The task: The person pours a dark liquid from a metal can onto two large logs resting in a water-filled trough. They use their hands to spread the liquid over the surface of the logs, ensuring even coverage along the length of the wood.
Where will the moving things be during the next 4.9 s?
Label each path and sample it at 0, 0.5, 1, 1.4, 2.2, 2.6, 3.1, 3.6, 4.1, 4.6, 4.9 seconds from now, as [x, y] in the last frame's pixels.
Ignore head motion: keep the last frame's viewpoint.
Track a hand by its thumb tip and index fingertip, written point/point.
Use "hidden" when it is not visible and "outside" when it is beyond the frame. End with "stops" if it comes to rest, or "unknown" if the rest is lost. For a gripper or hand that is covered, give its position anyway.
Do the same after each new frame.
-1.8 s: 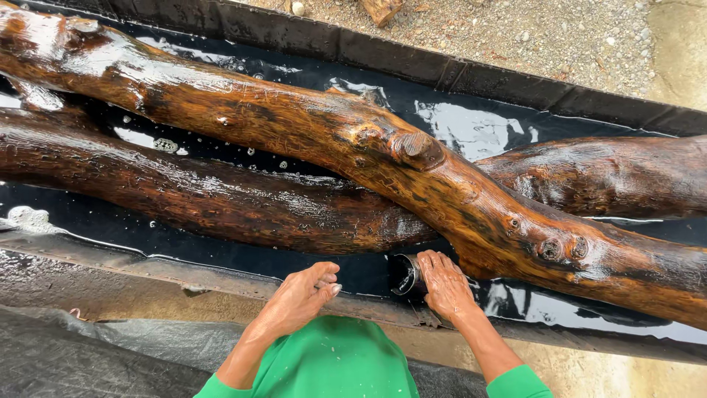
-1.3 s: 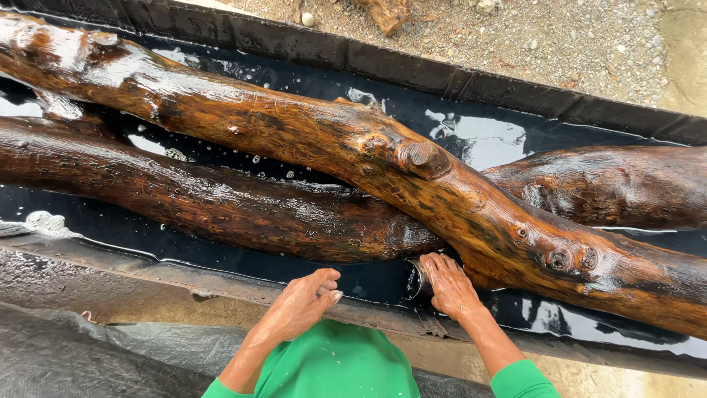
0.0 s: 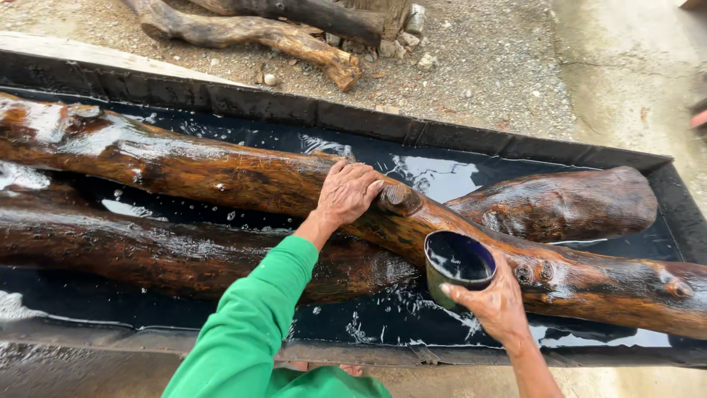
metal can with green label: [457, 271] [463, 228] [463, 223] [455, 209] [454, 215] [461, 236] [467, 223] [451, 192] [426, 177] [418, 166] [421, 168]
right hand: [445, 292]/[471, 249] [445, 247]/[479, 206] [446, 243]/[477, 201] [439, 229]/[470, 178] [443, 237]/[477, 186] [451, 256]/[480, 213] [455, 248]/[485, 205] [439, 220]/[469, 171] [421, 208]/[443, 159] [413, 200]/[424, 146] [420, 198]/[423, 137]

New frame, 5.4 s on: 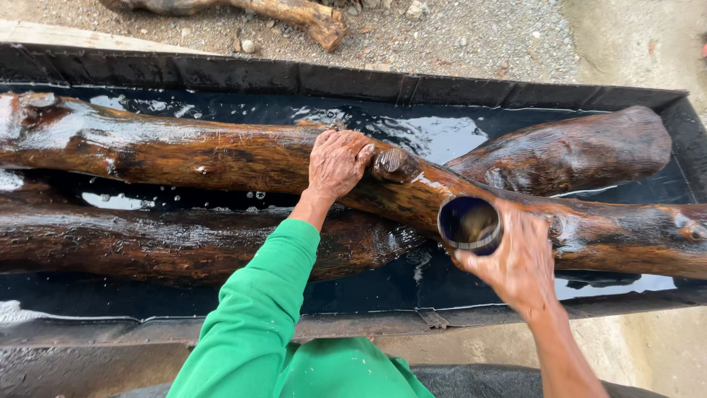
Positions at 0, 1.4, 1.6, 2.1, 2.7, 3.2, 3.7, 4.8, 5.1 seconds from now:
metal can with green label: [471, 230] [406, 285] [406, 286] [458, 270] [531, 250] [490, 224] [465, 231] [404, 254] [407, 263]
right hand: [461, 256]/[492, 201] [411, 297]/[399, 262] [413, 300]/[405, 260] [447, 290]/[473, 248] [515, 263]/[557, 221] [480, 242]/[513, 192] [452, 250]/[482, 199] [397, 280]/[420, 233] [402, 289]/[418, 242]

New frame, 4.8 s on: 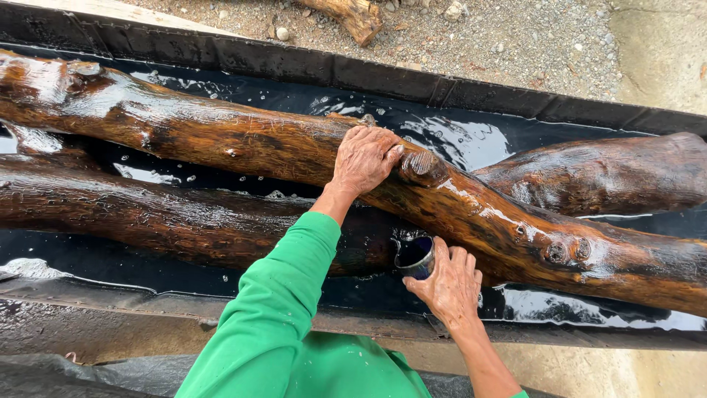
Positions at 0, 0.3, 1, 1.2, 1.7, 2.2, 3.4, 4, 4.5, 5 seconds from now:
metal can with green label: [419, 259] [420, 268] [417, 275] [425, 289] [424, 295] [432, 277] [474, 262] [488, 259] [476, 235] [504, 235]
left hand: [400, 147]/[394, 142] [401, 147]/[396, 141] [400, 147]/[396, 142] [399, 147]/[394, 143] [398, 148]/[394, 140] [396, 147]/[394, 141] [459, 296]/[442, 233] [492, 292]/[446, 233] [481, 267]/[462, 202] [503, 266]/[497, 197]
right hand: [408, 284]/[438, 240] [412, 294]/[434, 249] [416, 298]/[427, 250] [431, 313]/[431, 263] [427, 309]/[422, 268] [424, 307]/[446, 257] [451, 281]/[508, 263] [500, 311]/[529, 259] [505, 253]/[540, 209] [497, 253]/[521, 198]

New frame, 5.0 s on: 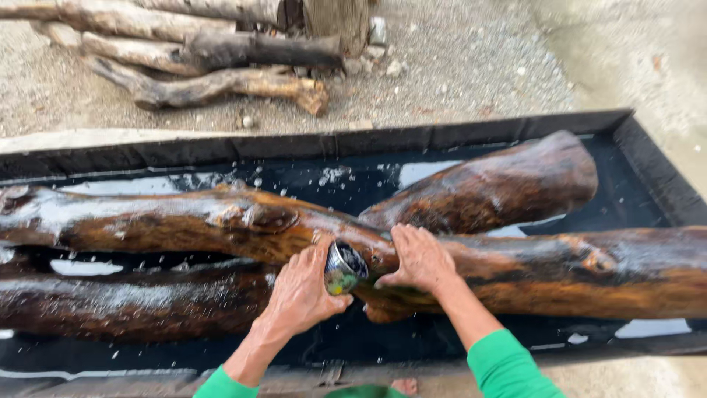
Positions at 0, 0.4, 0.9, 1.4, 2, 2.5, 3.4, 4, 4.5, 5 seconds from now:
metal can with green label: [341, 269] [371, 270] [372, 266] [386, 267] [387, 282] [327, 331] [332, 334] [338, 326] [388, 276] [399, 273]
left hand: [346, 300]/[328, 234] [378, 304]/[357, 234] [378, 302]/[355, 232] [392, 303]/[373, 233] [389, 320]/[373, 246] [320, 360]/[321, 306] [330, 356]/[329, 309] [343, 353]/[327, 299] [391, 309]/[374, 246] [402, 304]/[385, 243]
right hand: [381, 287]/[397, 228] [399, 288]/[409, 227] [398, 286]/[412, 235] [400, 283]/[412, 234] [429, 285]/[448, 235] [427, 283]/[446, 235] [428, 284]/[446, 236] [427, 284]/[448, 237] [455, 263]/[469, 237] [461, 258]/[467, 238]

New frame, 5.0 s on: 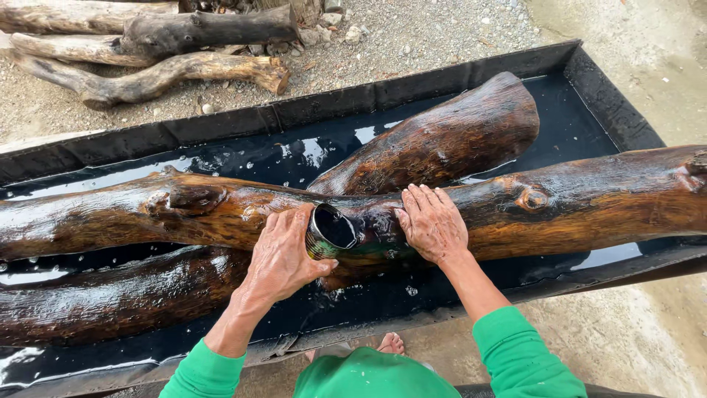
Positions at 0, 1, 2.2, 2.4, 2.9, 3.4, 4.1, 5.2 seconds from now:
metal can with green label: [327, 233] [322, 228] [430, 220] [454, 212] [511, 196] [595, 171] [705, 135] outside
left hand: [332, 264]/[310, 204] [323, 258]/[305, 197] [434, 256]/[413, 185] [458, 249]/[439, 180] [511, 232]/[502, 160] [587, 205]/[588, 134] [691, 172]/[697, 96] [705, 189]/outside
right hand: [400, 212]/[406, 191] [403, 213]/[408, 192] [468, 234]/[471, 191] [488, 235]/[493, 186] [528, 231]/[549, 172] [560, 226]/[610, 181] outside [633, 225]/[616, 208]

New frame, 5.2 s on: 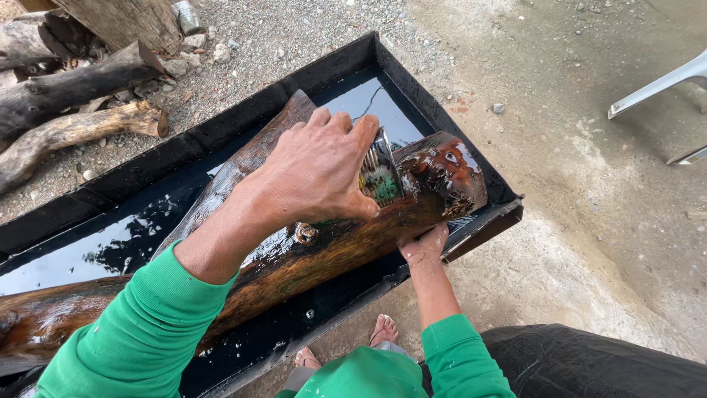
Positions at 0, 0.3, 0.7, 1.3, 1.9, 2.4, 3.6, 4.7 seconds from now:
metal can with green label: [376, 171] [377, 189] [378, 195] [351, 216] [297, 244] outside [160, 382] [100, 396]
left hand: [369, 208]/[362, 132] [367, 223]/[364, 153] [365, 233]/[364, 163] [335, 250]/[338, 184] [288, 280]/[282, 208] outside outside/[146, 358] outside/[52, 395]
right hand: [439, 202]/[422, 190] [429, 206]/[417, 192] [428, 203]/[413, 187] [421, 210]/[408, 195] [391, 225]/[379, 213] [387, 221]/[369, 202] [397, 218]/[373, 201] [392, 215]/[376, 199]

